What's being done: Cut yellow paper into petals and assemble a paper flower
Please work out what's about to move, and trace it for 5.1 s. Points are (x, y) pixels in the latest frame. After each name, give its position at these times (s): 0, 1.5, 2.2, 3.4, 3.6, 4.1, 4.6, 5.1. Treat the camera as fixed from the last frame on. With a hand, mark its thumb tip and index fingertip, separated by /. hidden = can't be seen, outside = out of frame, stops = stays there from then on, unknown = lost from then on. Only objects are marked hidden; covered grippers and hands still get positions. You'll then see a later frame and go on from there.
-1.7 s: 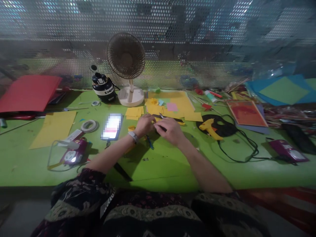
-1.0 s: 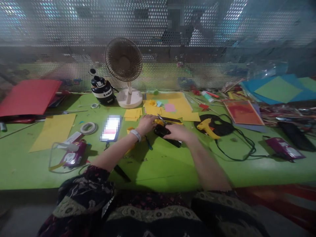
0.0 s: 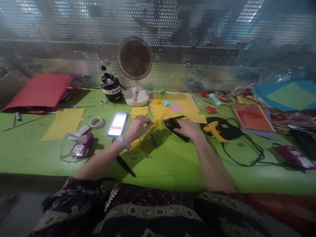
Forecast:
yellow hot glue gun: (213, 129) (213, 129) hidden (173, 120) (162, 129) stops
yellow paper flower: (157, 121) (151, 126) (148, 121) (146, 119) stops
left hand: (152, 124)/(152, 125) (151, 128)/(149, 129) (146, 124)/(147, 123) (144, 122)/(144, 122) stops
right hand: (175, 129)/(175, 124) (159, 127)/(154, 124) unknown

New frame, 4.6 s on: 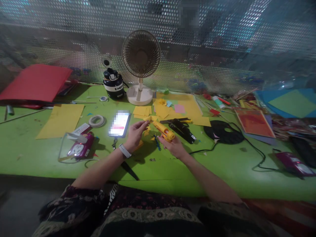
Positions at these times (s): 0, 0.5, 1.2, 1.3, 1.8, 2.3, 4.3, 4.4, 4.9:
yellow hot glue gun: (165, 132) (164, 132) (164, 132) (164, 132) (164, 133) (163, 133) hidden hidden (215, 136)
yellow paper flower: (150, 120) (149, 120) (150, 119) (150, 119) (150, 119) (150, 120) (144, 113) (146, 114) (147, 116)
left hand: (150, 123)/(149, 122) (149, 123)/(149, 122) (150, 123)/(149, 121) (149, 123)/(149, 122) (149, 123)/(149, 122) (149, 123)/(149, 122) (140, 113)/(139, 113) (141, 114)/(141, 115) (143, 117)/(141, 120)

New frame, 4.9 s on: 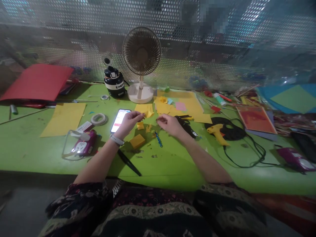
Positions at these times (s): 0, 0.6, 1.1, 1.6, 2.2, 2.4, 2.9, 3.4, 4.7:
yellow paper flower: (148, 114) (152, 120) (152, 122) (167, 111) (168, 109) (167, 110) (165, 110) (166, 110) (161, 115)
left hand: (144, 114)/(143, 118) (149, 120)/(145, 124) (149, 122)/(146, 125) (137, 110)/(138, 112) (127, 103)/(129, 106) (127, 103)/(129, 105) (127, 103)/(128, 105) (128, 103)/(129, 105) (145, 143)/(145, 146)
right hand: (157, 124)/(156, 123) (159, 124)/(157, 119) (158, 123)/(157, 122) (174, 112)/(173, 110) (177, 111)/(176, 111) (175, 112)/(173, 112) (174, 113)/(172, 113) (176, 111)/(175, 111) (167, 117)/(165, 117)

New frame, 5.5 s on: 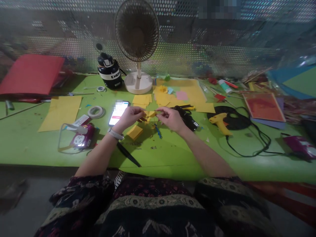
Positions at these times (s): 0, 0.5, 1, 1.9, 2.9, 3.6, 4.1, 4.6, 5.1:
yellow paper flower: (150, 115) (141, 101) (147, 104) (154, 111) (147, 107) (150, 110) (153, 114) stops
left hand: (144, 113)/(145, 113) (138, 105)/(137, 109) (145, 110)/(145, 115) (151, 114)/(153, 119) (147, 109)/(149, 114) (144, 112)/(146, 110) (150, 117)/(148, 117) stops
right hand: (156, 116)/(155, 114) (152, 136)/(151, 138) (155, 123)/(154, 124) (159, 119)/(157, 119) (153, 116)/(156, 114) (158, 110)/(161, 111) (154, 113)/(158, 115) stops

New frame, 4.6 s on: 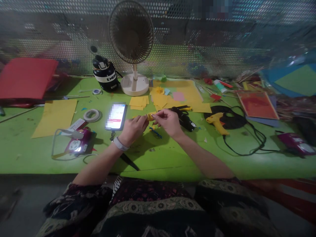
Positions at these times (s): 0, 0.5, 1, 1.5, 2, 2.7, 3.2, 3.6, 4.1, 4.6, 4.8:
right hand: (150, 116)/(155, 118) (150, 116)/(155, 118) (150, 116)/(155, 118) (149, 116)/(154, 118) (150, 116)/(154, 118) (155, 113)/(158, 110) (154, 118)/(153, 114) (153, 117)/(151, 115) stops

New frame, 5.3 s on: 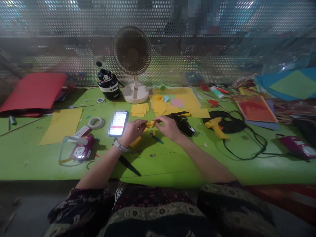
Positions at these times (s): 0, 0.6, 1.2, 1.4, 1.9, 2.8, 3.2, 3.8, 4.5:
yellow paper flower: (151, 124) (149, 128) (151, 128) (149, 127) (150, 123) (150, 117) (151, 119) (173, 101) (174, 101)
left hand: (145, 125)/(147, 122) (148, 130)/(150, 129) (149, 131)/(151, 129) (148, 129)/(150, 125) (148, 123)/(147, 128) (148, 120)/(146, 126) (148, 121)/(147, 126) (141, 117)/(142, 119) (136, 118)/(137, 118)
right hand: (155, 123)/(152, 122) (154, 125)/(152, 126) (154, 126)/(152, 126) (153, 125)/(153, 125) (155, 121)/(155, 122) (154, 123)/(153, 120) (155, 122)/(154, 122) (177, 100)/(176, 101) (159, 111)/(158, 108)

